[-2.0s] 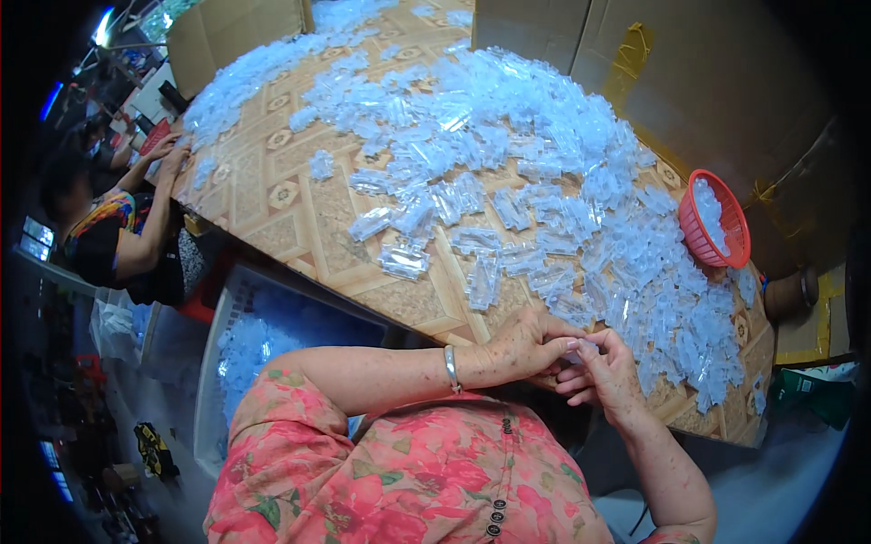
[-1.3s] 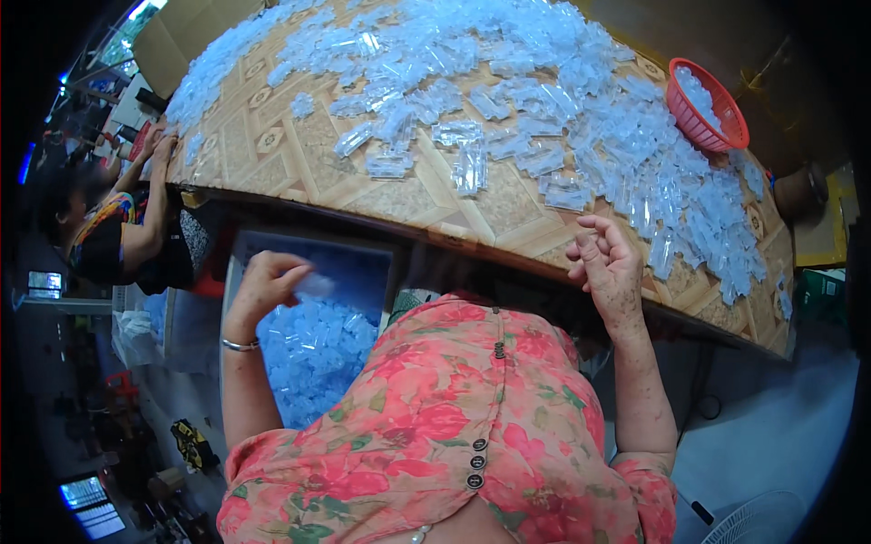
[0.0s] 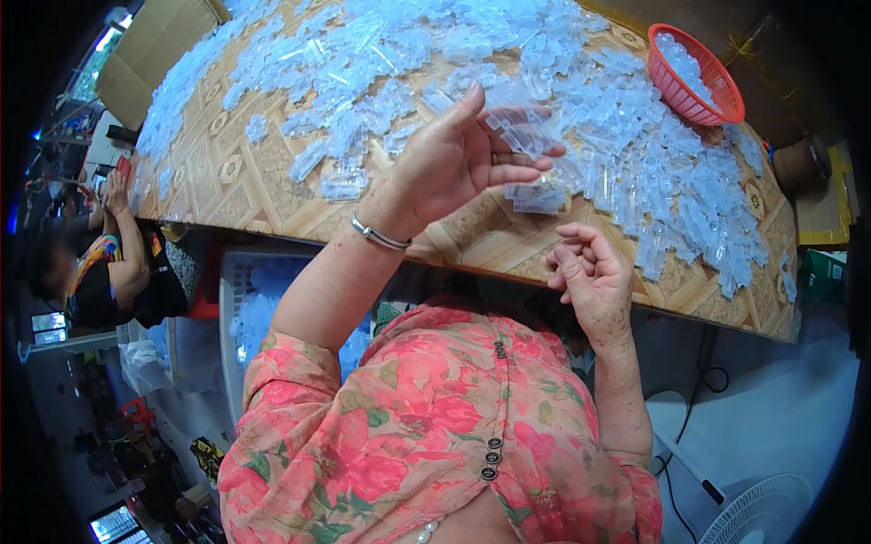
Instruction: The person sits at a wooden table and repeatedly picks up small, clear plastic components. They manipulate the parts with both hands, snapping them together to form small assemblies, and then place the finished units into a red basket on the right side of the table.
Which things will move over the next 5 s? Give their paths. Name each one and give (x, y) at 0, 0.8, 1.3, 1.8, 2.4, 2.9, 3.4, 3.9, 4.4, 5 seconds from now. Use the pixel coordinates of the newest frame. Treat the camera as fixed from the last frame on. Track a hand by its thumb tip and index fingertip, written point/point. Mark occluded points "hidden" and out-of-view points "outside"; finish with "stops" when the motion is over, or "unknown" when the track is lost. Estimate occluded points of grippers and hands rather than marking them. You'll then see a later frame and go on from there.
clear plastic shell half: (523, 128) (534, 244) (545, 240) (486, 176) (542, 214) (554, 223) (549, 233) (551, 235) stops
clear plastic shell half: (536, 197) (536, 197) (536, 197) (541, 199) (550, 203) (566, 215) (557, 226) (557, 235) (560, 240) (560, 242)
left hand: (478, 82)/(545, 117) (538, 195)/(539, 250) (543, 205)/(553, 235) (444, 156)/(492, 154) (525, 205)/(555, 193) (525, 206)/(563, 207) (527, 218)/(559, 205) (537, 231)/(562, 207) (538, 237)/(565, 210) (536, 239)/(563, 212)
right hand: (557, 250)/(558, 231) (558, 249)/(575, 206) (567, 246)/(577, 220) (546, 225)/(560, 195) (534, 255)/(544, 221) (546, 260)/(562, 235) (534, 264)/(563, 221) (532, 268)/(575, 189) (533, 268)/(576, 195) (526, 268)/(577, 198)

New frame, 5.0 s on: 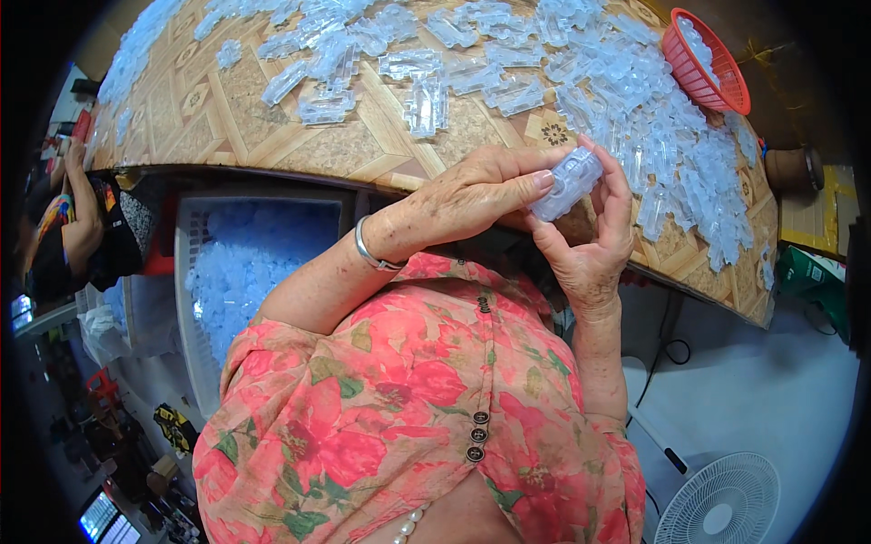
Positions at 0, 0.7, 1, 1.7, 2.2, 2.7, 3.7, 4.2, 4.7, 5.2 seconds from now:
clear plastic shell half: (565, 185) (573, 183) (574, 182) (579, 185) (564, 176) (580, 179) (549, 184) (549, 169) (548, 167) (542, 155)
clear plastic shell half: (569, 188) (575, 187) (577, 186) (582, 188) (567, 180) (583, 182) (553, 185) (550, 170) (545, 168) (539, 156)
left hand: (551, 179)/(574, 158) (559, 223)/(576, 141) (559, 214)/(577, 140) (565, 213)/(585, 144) (549, 201)/(572, 150) (563, 207)/(591, 144) (532, 193)/(545, 160) (536, 185)/(542, 145) (534, 182)/(541, 140) (531, 176)/(527, 140)
right hand: (528, 212)/(594, 145) (523, 211)/(604, 152) (526, 207)/(602, 153) (529, 211)/(606, 159) (523, 206)/(596, 148) (523, 195)/(606, 142) (548, 204)/(561, 169) (636, 104)/(640, 88) (629, 90)/(631, 85) (561, 172)/(568, 132)

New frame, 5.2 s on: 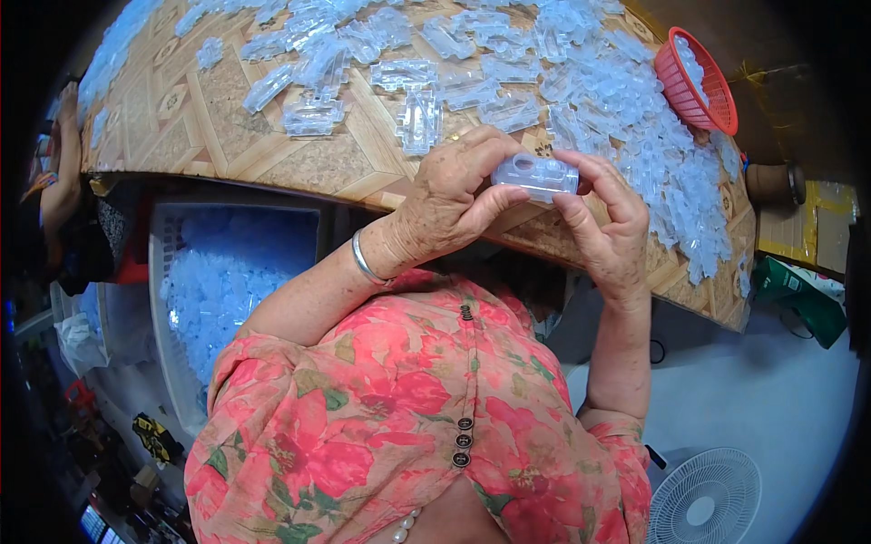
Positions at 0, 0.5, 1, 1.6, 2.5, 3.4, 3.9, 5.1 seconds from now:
clear plastic shell half: (535, 177) (539, 194) (547, 195) (541, 190) (546, 195) (540, 184) (531, 196) hidden
clear plastic shell half: (536, 182) (540, 198) (548, 199) (542, 194) (547, 199) (541, 188) (532, 199) hidden
small round plastic cap: hidden hidden hidden (579, 215) (538, 189) hidden hidden hidden
left hand: (523, 198)/(520, 161) (522, 210)/(532, 169) (528, 209)/(545, 163) (522, 202)/(532, 167) (522, 208)/(538, 171) (530, 182)/(533, 163) (530, 178)/(549, 174) (244, 272)/(241, 242)
right hand: (554, 195)/(563, 155) (579, 179)/(582, 150) (612, 98)/(616, 81) (578, 230)/(591, 210) (539, 199)/(550, 177) (562, 175)/(548, 177) (539, 172)/(533, 184) (546, 185)/(533, 177)

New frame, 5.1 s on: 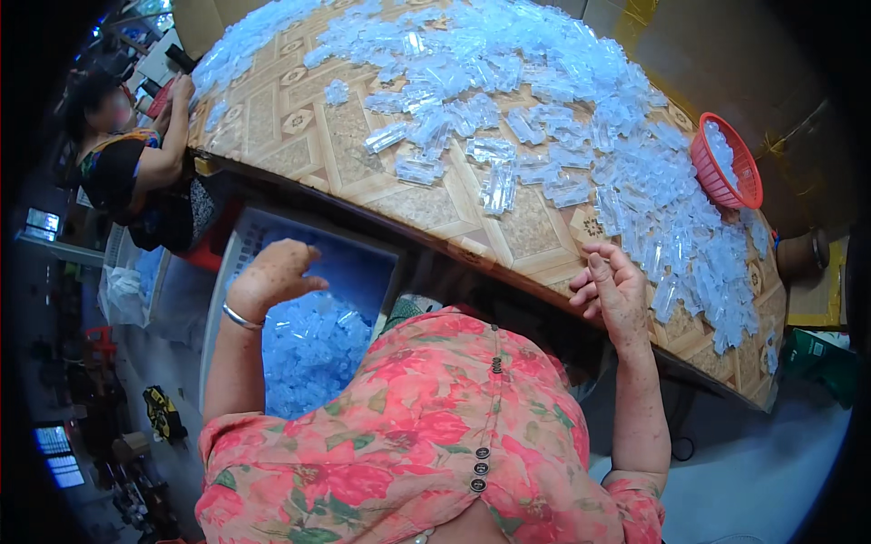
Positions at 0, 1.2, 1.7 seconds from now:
clear plastic piece: hidden (580, 80) (537, 85)
left hand: (332, 277)/(336, 252) (577, 95)/(578, 62) (544, 101)/(543, 73)
right hand: (592, 252)/(584, 248) (581, 274)/(580, 263) (582, 271)/(583, 259)

